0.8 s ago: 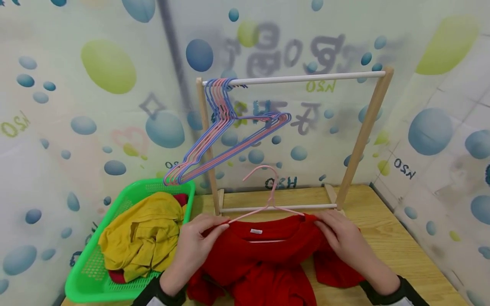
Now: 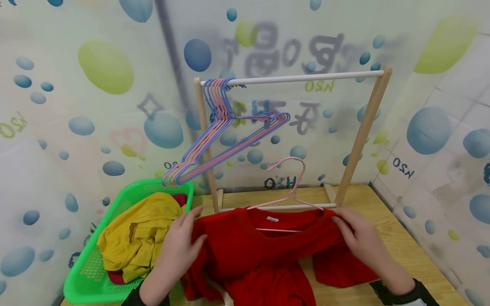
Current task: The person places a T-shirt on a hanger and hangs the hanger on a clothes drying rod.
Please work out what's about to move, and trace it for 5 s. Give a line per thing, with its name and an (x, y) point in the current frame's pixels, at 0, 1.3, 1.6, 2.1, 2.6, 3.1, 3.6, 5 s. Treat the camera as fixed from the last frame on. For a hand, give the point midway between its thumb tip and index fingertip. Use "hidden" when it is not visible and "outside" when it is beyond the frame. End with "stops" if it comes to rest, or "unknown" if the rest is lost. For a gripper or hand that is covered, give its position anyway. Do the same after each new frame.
red T-shirt: (272, 255) (273, 257) (273, 258) (273, 257) (274, 255) (274, 256) (278, 257) (316, 227)
pink hanger: (292, 198) (283, 205) (280, 205) (272, 202) (268, 200) (270, 204) (278, 204) (342, 158)
left hand: (212, 220) (239, 219) (238, 224) (232, 220) (229, 220) (231, 222) (238, 223) (233, 224)
right hand: (337, 218) (332, 218) (330, 220) (344, 221) (366, 222) (367, 227) (342, 223) (388, 218)

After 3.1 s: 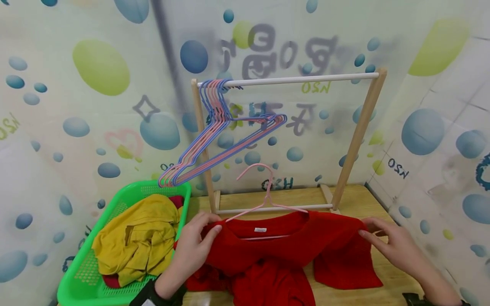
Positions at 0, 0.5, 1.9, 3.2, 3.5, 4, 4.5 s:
red T-shirt: (272, 258) (275, 258) (313, 228) (335, 197) (335, 201) (335, 206) (336, 206)
pink hanger: (267, 205) (275, 205) (339, 159) (357, 106) (353, 110) (347, 119) (350, 119)
left hand: (229, 224) (235, 224) (230, 226) (231, 232) (231, 232) (229, 233) (225, 234)
right hand: (364, 227) (339, 223) (384, 217) (396, 160) stops

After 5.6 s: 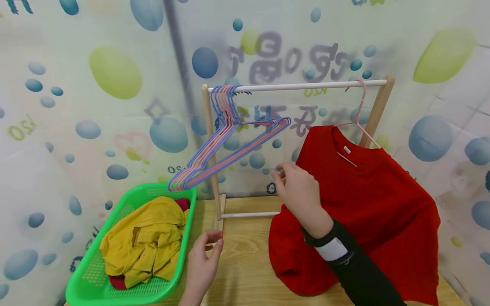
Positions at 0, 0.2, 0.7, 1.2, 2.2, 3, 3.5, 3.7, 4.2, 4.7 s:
blue hanger: hidden hidden hidden (237, 136) (250, 140) (257, 143) (275, 169) (282, 183) (293, 205) (297, 211)
right hand: (281, 171) (259, 168) (227, 157) (220, 148) (237, 141) (250, 150) (269, 182) (276, 195) (295, 221) (308, 231)

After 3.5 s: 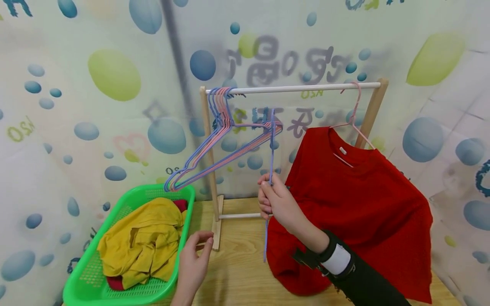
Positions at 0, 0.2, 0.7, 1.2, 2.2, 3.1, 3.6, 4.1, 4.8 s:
blue hanger: (272, 170) (278, 184) (289, 205) (294, 211) (293, 223) (296, 233) (297, 232) (298, 231) (300, 230)
yellow T-shirt: (142, 241) (142, 241) (142, 241) (142, 241) (142, 241) (142, 241) (149, 241) stops
left hand: (219, 235) (218, 236) (220, 236) (220, 236) (160, 230) (142, 213) (144, 223) (147, 230) (140, 224)
right hand: (266, 182) (273, 195) (292, 221) (304, 231) (318, 237) (322, 246) stops

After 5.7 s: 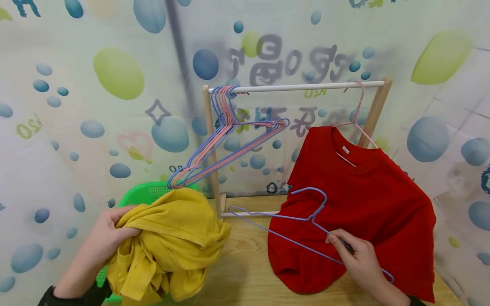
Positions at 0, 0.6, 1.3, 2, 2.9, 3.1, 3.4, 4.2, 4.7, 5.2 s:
blue hanger: (311, 223) (321, 218) (324, 215) (322, 214) (330, 217) (333, 218) (338, 219) (329, 229) (325, 230) (325, 231)
yellow T-shirt: (170, 243) (235, 246) (240, 255) (240, 257) (237, 257) (236, 253) (234, 248) (227, 249) (227, 249) (227, 253)
left hand: (157, 217) (230, 224) (232, 234) (221, 263) (210, 220) (211, 209) (209, 193) (204, 194) (211, 197) (220, 206)
right hand: (335, 239) (344, 235) (347, 233) (345, 233) (352, 235) (355, 236) (360, 237) (350, 245) (347, 246) (345, 246)

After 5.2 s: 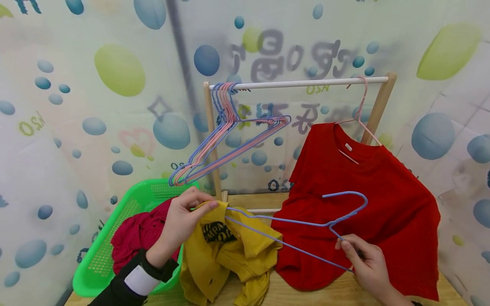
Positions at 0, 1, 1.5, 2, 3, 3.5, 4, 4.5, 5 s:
blue hanger: (326, 229) (309, 226) (302, 224) (291, 225) (277, 225) (269, 223) (265, 217) (249, 192) (244, 191)
yellow T-shirt: (228, 252) (231, 256) (231, 257) (231, 258) (236, 260) (238, 258) (236, 258) (233, 250) (232, 250)
left hand: (221, 203) (238, 223) (242, 222) (249, 222) (266, 224) (262, 224) (255, 215) (241, 200) (237, 201)
right hand: (346, 244) (331, 240) (325, 236) (315, 236) (303, 237) (295, 233) (298, 224) (280, 246) (273, 239)

